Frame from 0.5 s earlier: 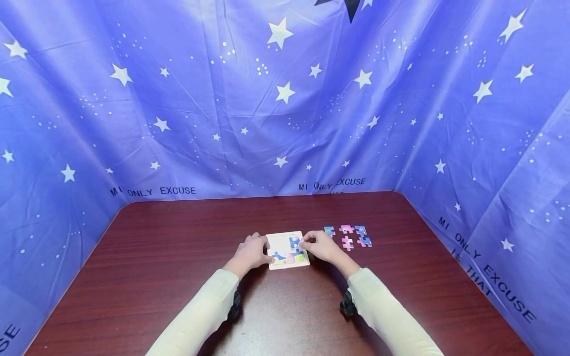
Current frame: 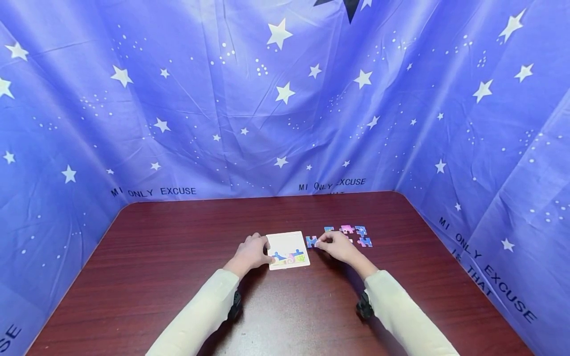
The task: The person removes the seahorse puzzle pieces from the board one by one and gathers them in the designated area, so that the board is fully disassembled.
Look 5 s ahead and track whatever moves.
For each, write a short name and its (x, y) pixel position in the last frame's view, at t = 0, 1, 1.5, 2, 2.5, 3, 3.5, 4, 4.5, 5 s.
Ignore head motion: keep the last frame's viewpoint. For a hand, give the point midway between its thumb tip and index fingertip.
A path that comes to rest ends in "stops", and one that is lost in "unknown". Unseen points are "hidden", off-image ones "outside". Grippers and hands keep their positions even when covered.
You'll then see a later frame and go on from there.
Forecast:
blue puzzle piece with pale tab: (312, 241) (329, 244) stops
right hand: (321, 247) (339, 251) (343, 251) (339, 249) (339, 249) (340, 249) (331, 248) (314, 254) (307, 259) (304, 260)

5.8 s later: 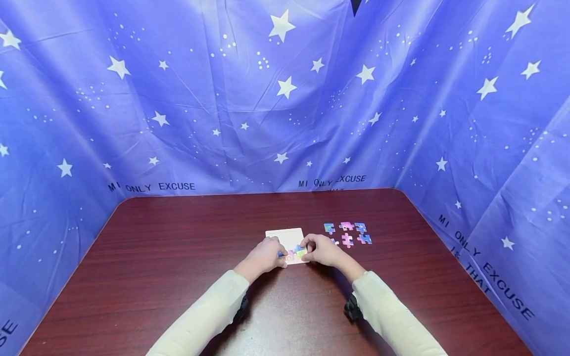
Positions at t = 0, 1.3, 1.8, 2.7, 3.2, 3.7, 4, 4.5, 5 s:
blue and yellow-green corner puzzle piece: (301, 252) (310, 248) (321, 249) (349, 252) (367, 253) stops
right hand: (306, 256) (317, 251) (329, 251) (357, 254) (374, 256) (381, 258) stops

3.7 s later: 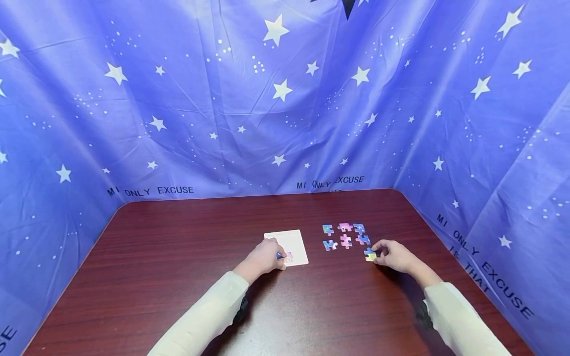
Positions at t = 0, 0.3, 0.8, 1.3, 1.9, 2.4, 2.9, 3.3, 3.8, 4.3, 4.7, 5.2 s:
left hand: (290, 265) (290, 265) (289, 266) (288, 266) (287, 265) (283, 264) (275, 263) stops
right hand: (379, 259) (378, 258) (378, 258) (377, 258) (371, 252) (351, 248) (332, 248) (315, 250) (299, 254) (293, 257) stops

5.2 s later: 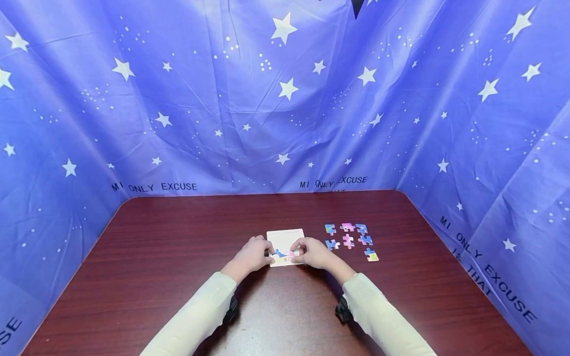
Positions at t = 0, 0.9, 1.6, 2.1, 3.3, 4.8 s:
pink edge puzzle piece: (291, 255) (292, 255) (292, 255) (292, 254) (307, 254) (336, 253)
right hand: (295, 257) (296, 258) (295, 257) (295, 256) (314, 255) (345, 255)

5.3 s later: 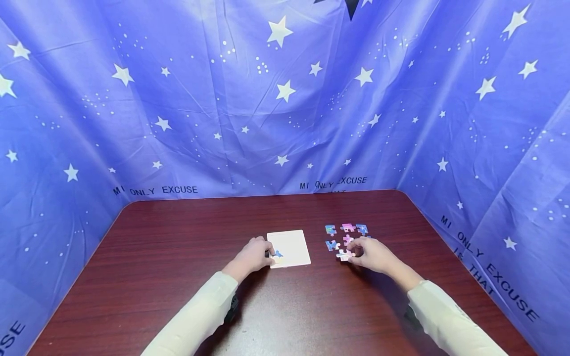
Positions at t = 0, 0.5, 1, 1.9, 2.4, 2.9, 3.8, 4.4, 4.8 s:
right hand: (354, 257) (360, 259) (361, 260) (360, 259) (359, 258) (350, 254) (314, 252) (295, 254) (286, 256)

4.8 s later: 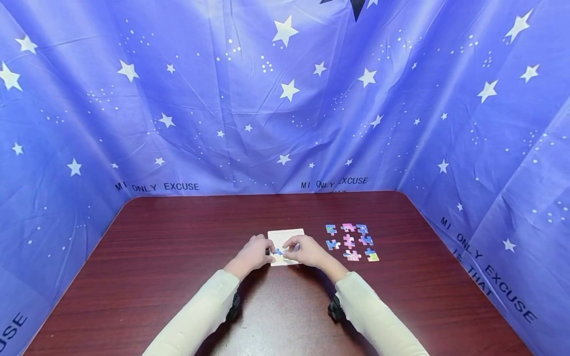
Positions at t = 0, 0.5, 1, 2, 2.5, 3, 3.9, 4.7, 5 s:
blue and sand corner puzzle piece: (279, 255) (279, 255) (278, 255) (278, 253) (278, 253) (279, 252) (295, 251) (307, 253) (313, 253)
right hand: (287, 254) (285, 257) (285, 258) (286, 256) (286, 256) (287, 254) (302, 253) (316, 255) (322, 256)

